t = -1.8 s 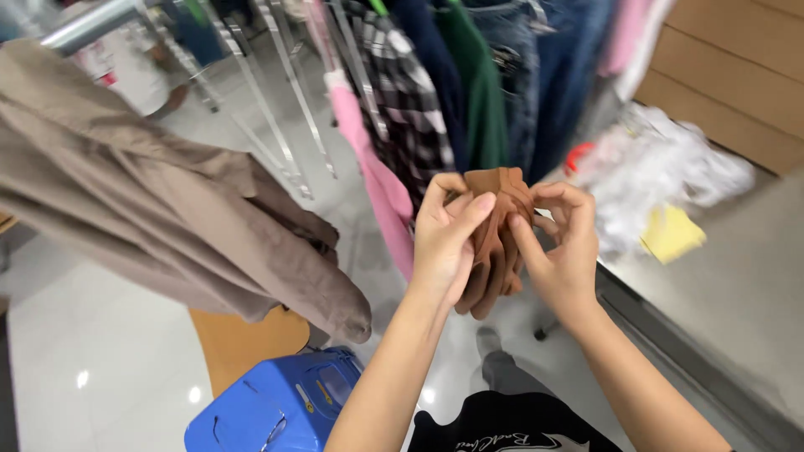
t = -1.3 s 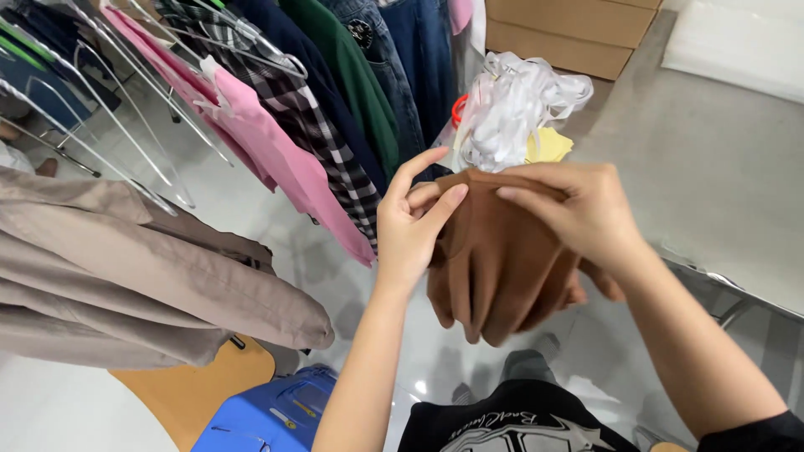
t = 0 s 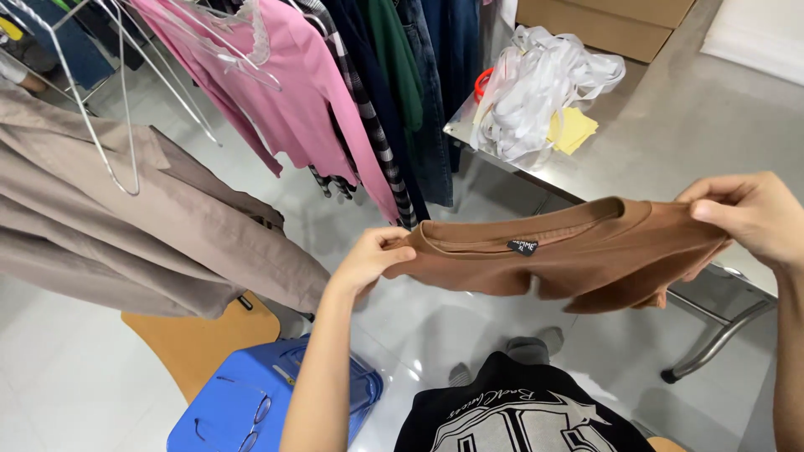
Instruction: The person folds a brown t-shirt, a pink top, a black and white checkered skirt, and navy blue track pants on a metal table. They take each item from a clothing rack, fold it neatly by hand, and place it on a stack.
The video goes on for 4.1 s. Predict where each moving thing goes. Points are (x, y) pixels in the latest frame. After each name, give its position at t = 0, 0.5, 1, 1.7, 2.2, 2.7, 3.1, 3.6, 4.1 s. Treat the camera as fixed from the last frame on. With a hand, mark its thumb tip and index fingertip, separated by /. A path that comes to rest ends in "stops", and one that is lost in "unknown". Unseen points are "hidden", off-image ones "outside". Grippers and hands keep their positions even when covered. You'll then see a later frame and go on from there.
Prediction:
brown t-shirt: (553, 257) (510, 269) (511, 255) (530, 259) (535, 274) (567, 265) (589, 249) (600, 242) (615, 224)
left hand: (420, 251)/(413, 254) (417, 213)/(414, 220) (511, 222)/(511, 224) (533, 241)/(530, 221) (540, 235)/(553, 214) (505, 238)/(505, 224) (502, 227)/(517, 225) (531, 238)/(547, 235) (557, 302)/(528, 245)
right hand: (682, 205)/(674, 217) (629, 200)/(613, 209) (504, 246)/(505, 237) (540, 250)/(525, 244) (541, 240)/(559, 205) (577, 209)/(574, 201) (645, 183)/(642, 180) (657, 179)/(656, 178) (691, 156)/(690, 139)

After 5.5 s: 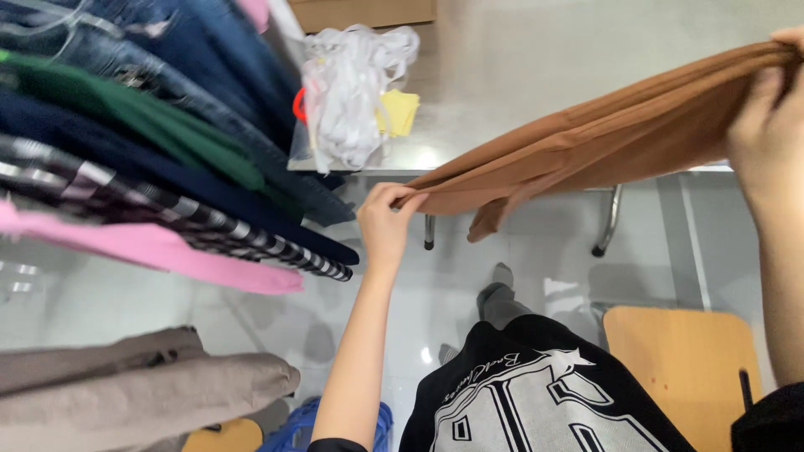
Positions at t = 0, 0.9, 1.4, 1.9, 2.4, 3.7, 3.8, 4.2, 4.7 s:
brown t-shirt: (597, 141) (696, 129) (739, 15) (758, 1) (710, 13) (727, 3) (721, 13) (714, 33) (709, 34)
left hand: (423, 194)/(417, 194) (487, 112)/(483, 115) outside outside outside outside (717, 21)/outside (687, 51)/(651, 11) (631, 52)/(639, 31)
right hand: (772, 67)/(772, 40) outside outside outside outside (715, 17)/(695, 28) (707, 21)/(700, 17) (723, 22)/(721, 18) (737, 10)/(761, 0)

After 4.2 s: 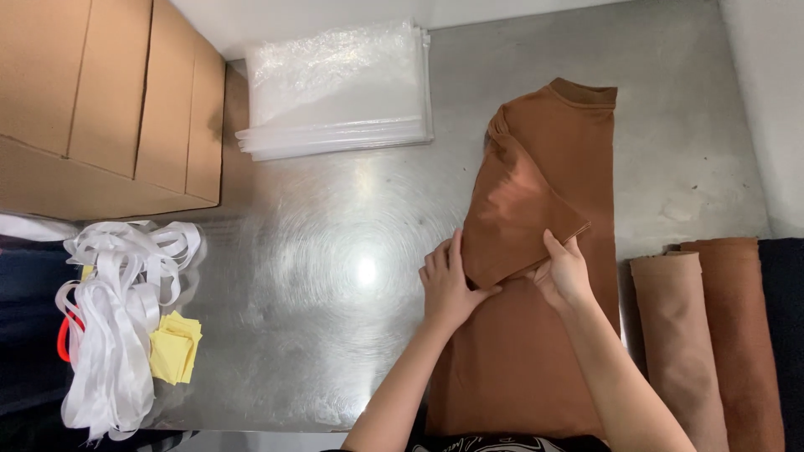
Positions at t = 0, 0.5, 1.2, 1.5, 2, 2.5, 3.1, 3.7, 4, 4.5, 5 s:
brown t-shirt: (534, 257) (529, 258) (531, 232) (524, 231) (535, 223) (541, 220) (538, 239) (538, 247) (540, 250) (533, 269) (537, 298)
left hand: (497, 291)/(457, 229) (445, 267)/(451, 245) (444, 262)/(451, 249) (437, 259)/(445, 246) (489, 123)/(471, 114) (475, 123)/(485, 118) (481, 144)/(487, 139) (474, 147)/(486, 143) (479, 174)/(482, 175) (476, 184)/(474, 166) (477, 219)/(474, 217)
right hand: (551, 231)/(553, 218) (559, 233)/(594, 207) (479, 126)/(487, 123) (490, 105)/(500, 108) (587, 100)/(609, 88) (611, 118)/(619, 114) (596, 152)/(598, 128) (613, 151)/(601, 126) (603, 186)/(593, 160) (593, 185)/(583, 169) (635, 223)/(602, 205)

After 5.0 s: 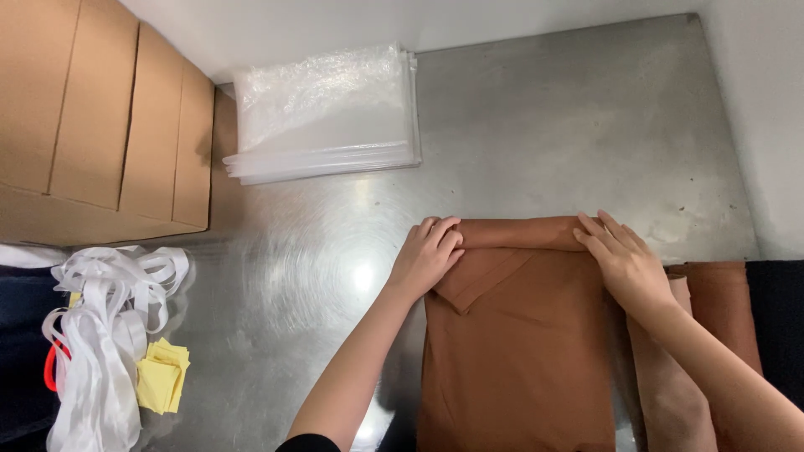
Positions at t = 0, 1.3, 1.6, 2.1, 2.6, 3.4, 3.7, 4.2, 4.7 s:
brown t-shirt: (518, 326) (509, 336) (509, 342) (502, 339) (500, 354) (500, 386) (502, 391) (492, 333) (488, 355)
left hand: (457, 245)/(453, 245) (448, 252)/(446, 240) (453, 257)/(445, 244) (441, 257)/(441, 237) (444, 286)/(439, 271) (436, 337)/(439, 319) (450, 338)/(437, 324) (444, 295)/(449, 267) (430, 325)/(442, 316)
right hand: (615, 249)/(581, 231) (573, 252)/(553, 232) (556, 247)/(558, 215) (559, 250)/(544, 225) (547, 281)/(549, 257) (542, 338)/(561, 328) (530, 341)/(536, 299) (540, 302)/(541, 267) (530, 333)/(539, 291)

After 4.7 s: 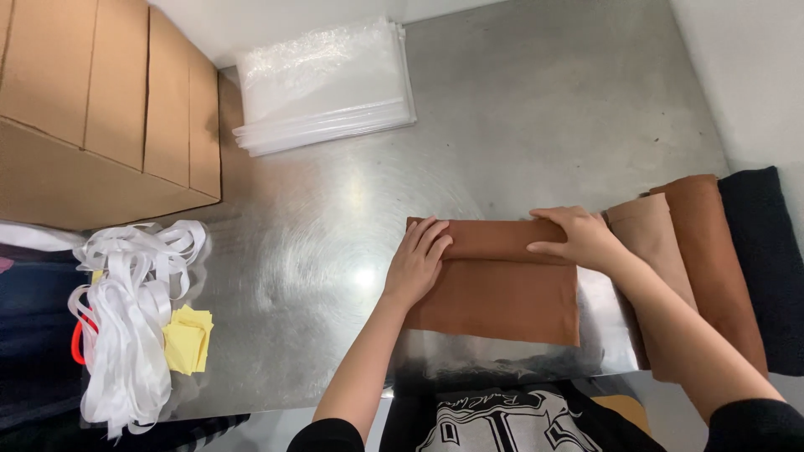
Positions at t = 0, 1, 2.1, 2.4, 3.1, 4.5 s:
brown t-shirt: (492, 274) (501, 306) (478, 345) (512, 330) (781, 256) hidden
left hand: (437, 255)/(448, 241) (460, 318)/(454, 282) (421, 356)/(422, 305) (457, 331)/(450, 277) (736, 204)/(718, 161) outside
right hand: (528, 249)/(533, 215) (525, 320)/(537, 274) (521, 382)/(545, 341) (566, 373)/(578, 344) (777, 326)/outside outside

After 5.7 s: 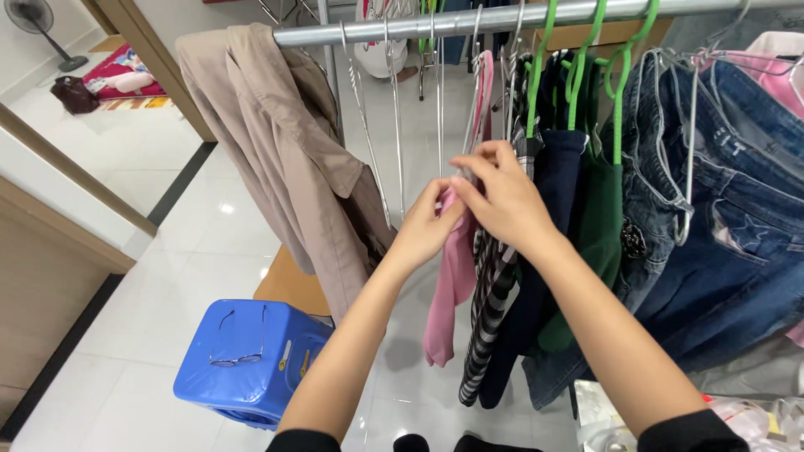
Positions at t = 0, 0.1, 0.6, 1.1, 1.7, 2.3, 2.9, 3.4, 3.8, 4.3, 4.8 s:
pink top with white lace trim: (455, 251) (454, 249) (462, 243) (455, 295) (391, 368) outside outside hidden hidden hidden hidden
silver wire hanger: (474, 113) (471, 112) (491, 153) (487, 114) (409, 181) (408, 234) hidden hidden hidden hidden hidden
left hand: (466, 202)/(463, 187) (463, 213)/(450, 209) (473, 295)/(466, 299) (459, 238)/(448, 249) (407, 302)/(396, 292) outside outside outside outside outside outside
right hand: (458, 181)/(454, 164) (453, 177)/(448, 164) (497, 143)/(472, 147) (573, 115)/(499, 111) (425, 223)/(415, 207) outside unknown

